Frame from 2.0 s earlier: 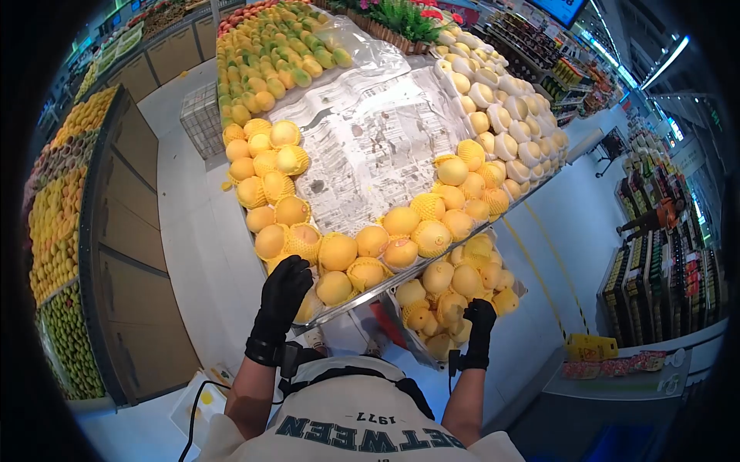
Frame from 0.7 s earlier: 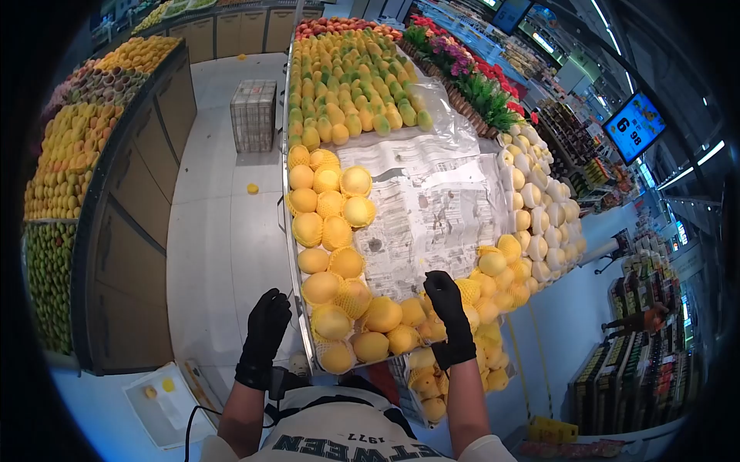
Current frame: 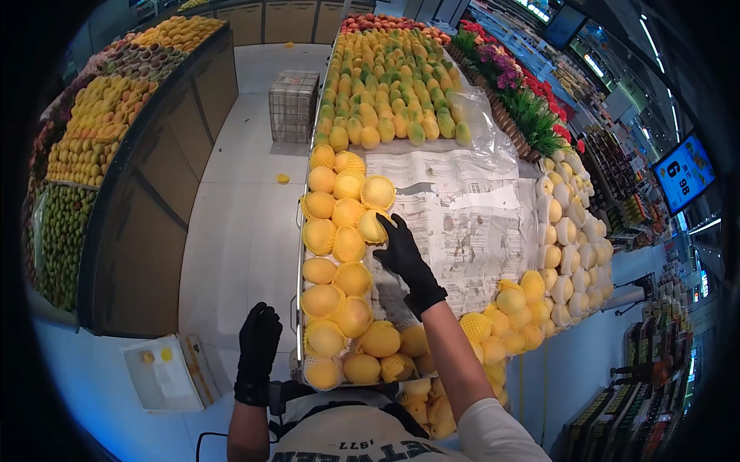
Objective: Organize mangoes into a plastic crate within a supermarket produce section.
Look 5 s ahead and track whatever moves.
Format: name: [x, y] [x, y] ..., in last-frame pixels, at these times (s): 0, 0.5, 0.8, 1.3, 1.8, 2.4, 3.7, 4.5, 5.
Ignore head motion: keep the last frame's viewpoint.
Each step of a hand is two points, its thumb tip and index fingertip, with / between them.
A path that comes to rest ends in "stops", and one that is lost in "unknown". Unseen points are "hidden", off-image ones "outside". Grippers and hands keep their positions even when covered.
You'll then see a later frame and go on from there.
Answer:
yellow mango: [372, 225] [372, 224] [392, 230] [422, 259] [398, 323] [360, 338] [355, 350] [342, 334] [345, 354]
yellow foam net sleeve: [372, 238] [365, 229] [381, 239] [412, 258] [386, 314] [358, 324] [348, 328] [333, 313] [337, 339]
left hand: [268, 316]/[268, 303] [260, 320]/[262, 310] [270, 317]/[272, 306] [308, 313]/[309, 299] [364, 323]/[384, 315] [340, 346]/[354, 332] [325, 344]/[341, 322] [316, 331]/[327, 304] [322, 350]/[344, 336]
right hand: [377, 251]/[381, 216] [374, 237]/[373, 210] [388, 240]/[401, 216] [429, 267]/[436, 246] [384, 342]/[425, 306] [362, 360]/[388, 333] [352, 370]/[387, 339] [323, 357]/[366, 331] [333, 372]/[373, 342]

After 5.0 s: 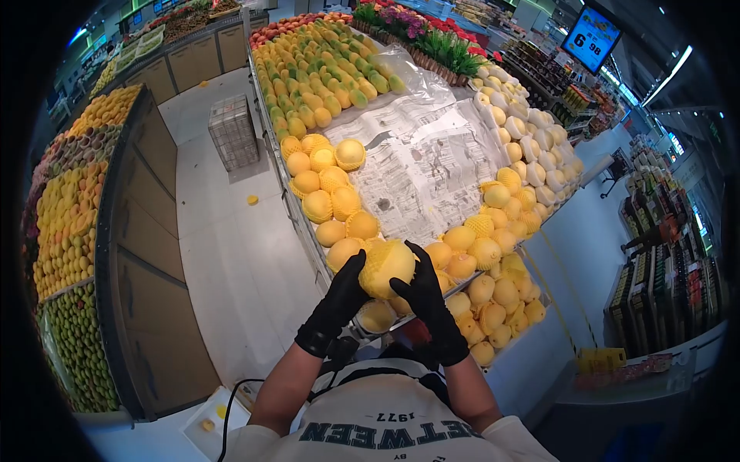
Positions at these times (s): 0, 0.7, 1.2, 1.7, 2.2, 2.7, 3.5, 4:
yellow mango: [390, 268] [446, 264] [486, 274] [504, 277] [526, 291] [529, 293] [526, 288] [528, 287]
yellow foam net sleeve: [376, 263] [432, 264] [475, 276] [486, 281] [490, 284] [494, 293] [508, 317] [512, 324]
left hand: [372, 264]/[382, 251] [456, 283]/[448, 255] [478, 270]/[479, 263] [492, 284]/[488, 272] [498, 297]/[490, 279] [496, 292]/[489, 282] [507, 293]/[509, 286] [508, 302]/[507, 299]
right hand: [388, 285]/[407, 245] [444, 284]/[462, 252] [479, 291]/[488, 261] [510, 288]/[510, 266] [525, 302]/[529, 271] [543, 290]/[528, 279] [534, 298]/[535, 268] [544, 288]/[533, 271]

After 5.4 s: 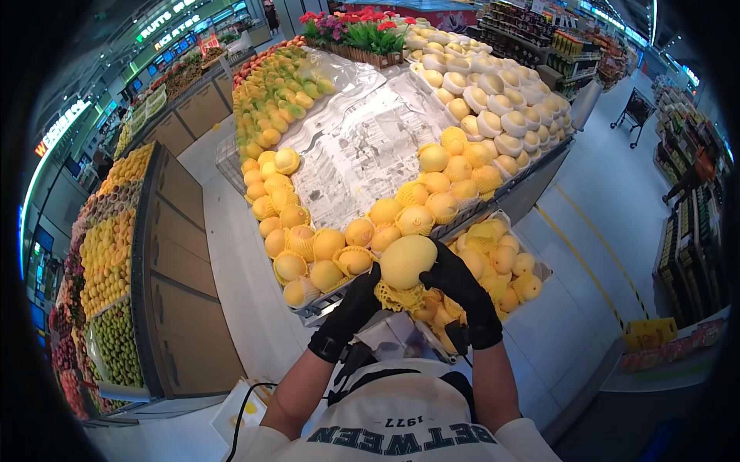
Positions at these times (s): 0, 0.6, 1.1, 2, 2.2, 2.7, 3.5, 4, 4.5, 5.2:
yellow mango: [407, 261] [414, 260] [425, 262] [448, 303] [457, 308] [539, 306] [499, 301] [496, 303] [495, 308] [495, 301]
yellow foam net sleeve: [398, 296] [404, 307] [399, 304] [421, 297] [432, 305] [518, 294] hidden hidden hidden hidden
left hand: [374, 264]/[397, 267] [386, 271]/[402, 265] [383, 283]/[397, 280] [423, 293]/[423, 281] [432, 302]/[437, 291] [404, 275]/[404, 267] [382, 290]/[385, 285] [384, 290]/[388, 287] [389, 288]/[394, 286] [395, 292]/[402, 290]
right hand: [420, 275]/[419, 241] [421, 280]/[423, 240] [425, 270]/[435, 245] [450, 305]/[452, 285] [459, 307]/[461, 291] [547, 301]/[546, 295] [487, 308]/[500, 291] [485, 312]/[503, 291] [497, 309]/[510, 306] [486, 305]/[503, 294]

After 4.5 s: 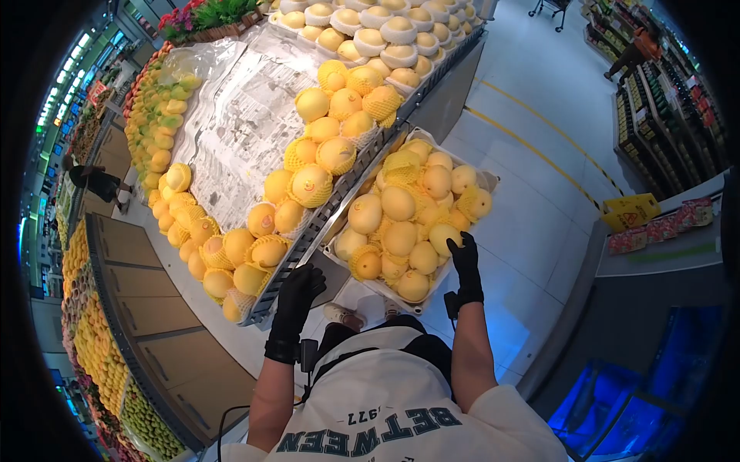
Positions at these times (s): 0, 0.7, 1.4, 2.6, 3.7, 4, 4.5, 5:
left hand: [304, 274]/[312, 266] [311, 275]/[321, 269] [300, 273]/[308, 268] [216, 300]/[224, 315] [173, 304]/[178, 310] [167, 304]/[171, 309] [163, 305]/[167, 311] [160, 302]/[162, 303]
right hand: [446, 241]/[461, 232] [430, 242]/[447, 224] [462, 237]/[466, 232] [440, 233]/[441, 245] [325, 235]/[331, 252] [294, 238]/[300, 254] [227, 205]/[232, 207] [207, 193]/[201, 170]

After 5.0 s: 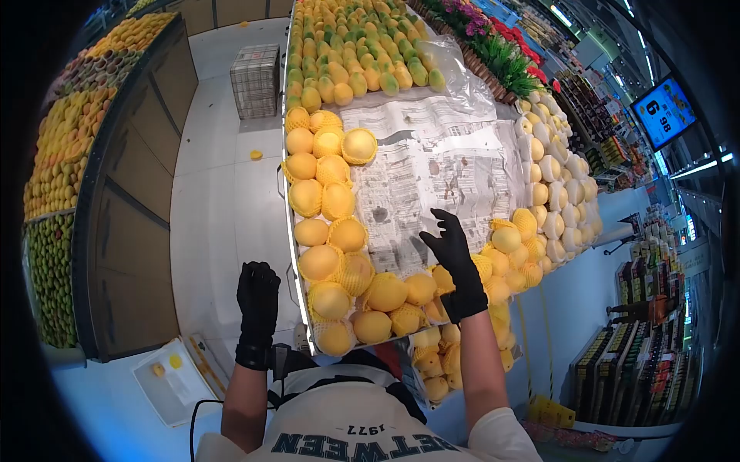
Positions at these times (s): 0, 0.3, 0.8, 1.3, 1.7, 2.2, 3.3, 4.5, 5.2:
yellow mango: [360, 146] [360, 146] [360, 146] [355, 146] [384, 149] [410, 234] [395, 286] [371, 299] [368, 291]
yellow foam net sleeve: [361, 159] [361, 159] [361, 159] [349, 154] [368, 152] [395, 231] [379, 281] [347, 299] [332, 268]
left hand: [247, 264]/[254, 272] [252, 262]/[260, 268] [252, 262]/[261, 265] [238, 269]/[245, 271] [245, 260]/[254, 263] [326, 249]/[339, 240] [364, 300]/[374, 285] [371, 340]/[376, 296] [309, 276]/[339, 266]
right hand: [423, 236]/[435, 210] [398, 198]/[411, 161] [360, 169]/[368, 122] [353, 156]/[358, 127] [376, 164]/[393, 130] [395, 256]/[431, 217] [399, 306]/[421, 279] [385, 323]/[423, 291] [380, 312]/[374, 287]

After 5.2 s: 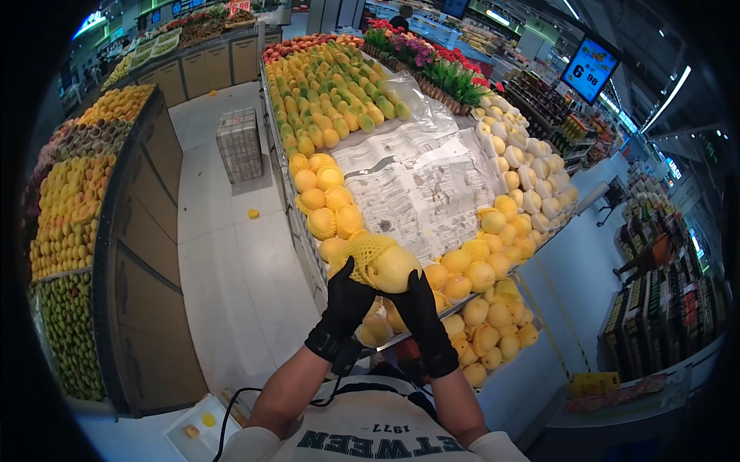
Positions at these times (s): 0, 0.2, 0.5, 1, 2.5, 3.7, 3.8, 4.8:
yellow mango: [394, 268] [396, 270] [416, 263] [418, 261] [517, 319] [539, 333] [547, 328] [517, 323]
yellow foam net sleeve: [363, 256] [356, 263] [340, 265] [336, 262] [462, 306] hidden hidden hidden
left hand: [350, 256]/[370, 247] [369, 278]/[364, 258] [348, 277]/[346, 258] [354, 278]/[348, 256] [459, 313]/[459, 301] [488, 344]/[481, 337] [478, 347]/[472, 339] [467, 356]/[463, 348]
right hand: [409, 271]/[399, 261] [380, 287]/[400, 262] [392, 277]/[409, 260] [396, 277]/[421, 254] [525, 323]/[515, 312] [545, 331]/[538, 327] [550, 327]/[546, 322] [512, 324]/[524, 316]

